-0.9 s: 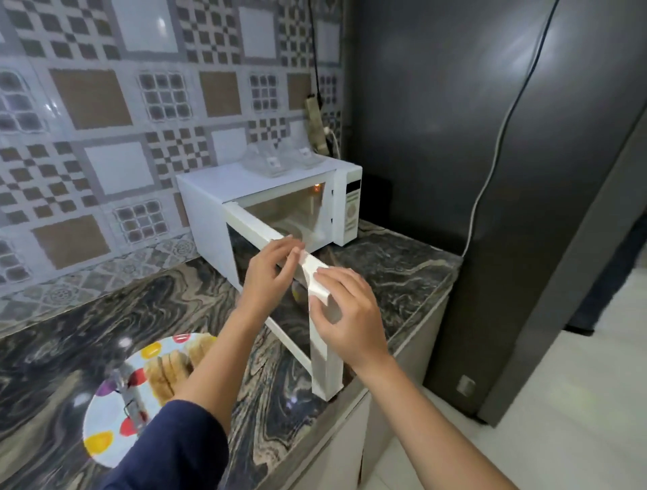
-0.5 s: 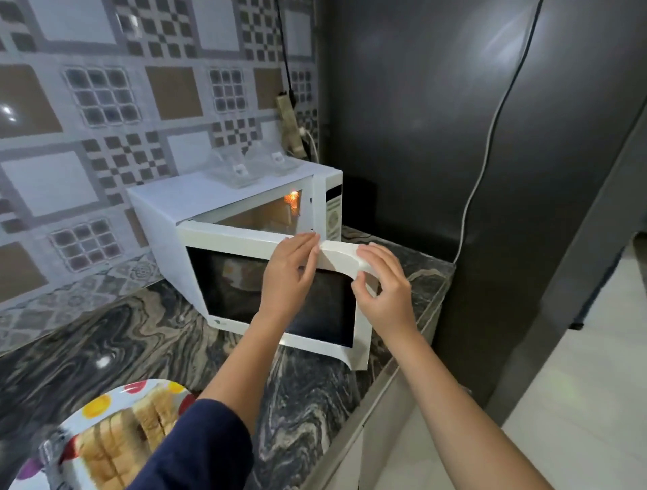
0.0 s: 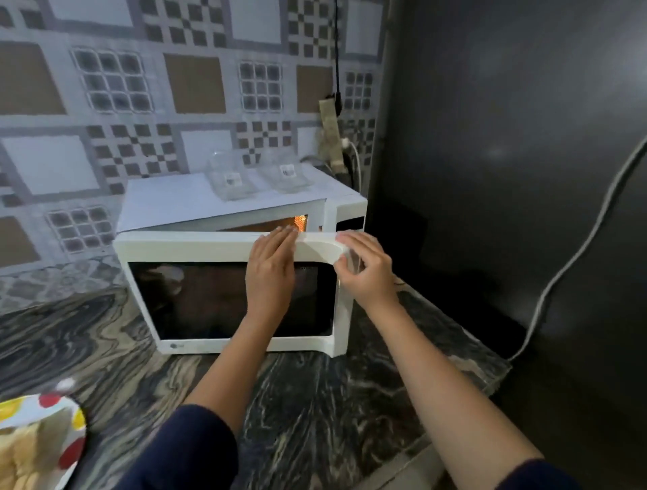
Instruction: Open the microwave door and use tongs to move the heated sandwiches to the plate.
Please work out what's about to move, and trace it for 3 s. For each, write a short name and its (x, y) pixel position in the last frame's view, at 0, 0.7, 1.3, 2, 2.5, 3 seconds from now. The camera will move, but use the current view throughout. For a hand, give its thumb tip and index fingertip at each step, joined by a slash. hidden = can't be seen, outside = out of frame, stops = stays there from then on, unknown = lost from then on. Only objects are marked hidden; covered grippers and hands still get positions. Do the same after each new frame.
white microwave door with dark window: (239, 295) (249, 273) (251, 270) (241, 272) stops
left hand: (289, 249)/(293, 233) (275, 230)/(280, 202) (332, 256)/(317, 255) (328, 259)/(326, 265) (325, 262)/(322, 262) (319, 287)/(319, 277)
right hand: (342, 252)/(338, 237) (331, 220)/(322, 207) (330, 220)/(338, 191) (331, 214)/(335, 199) (328, 213)/(336, 197) (335, 221)/(341, 196)

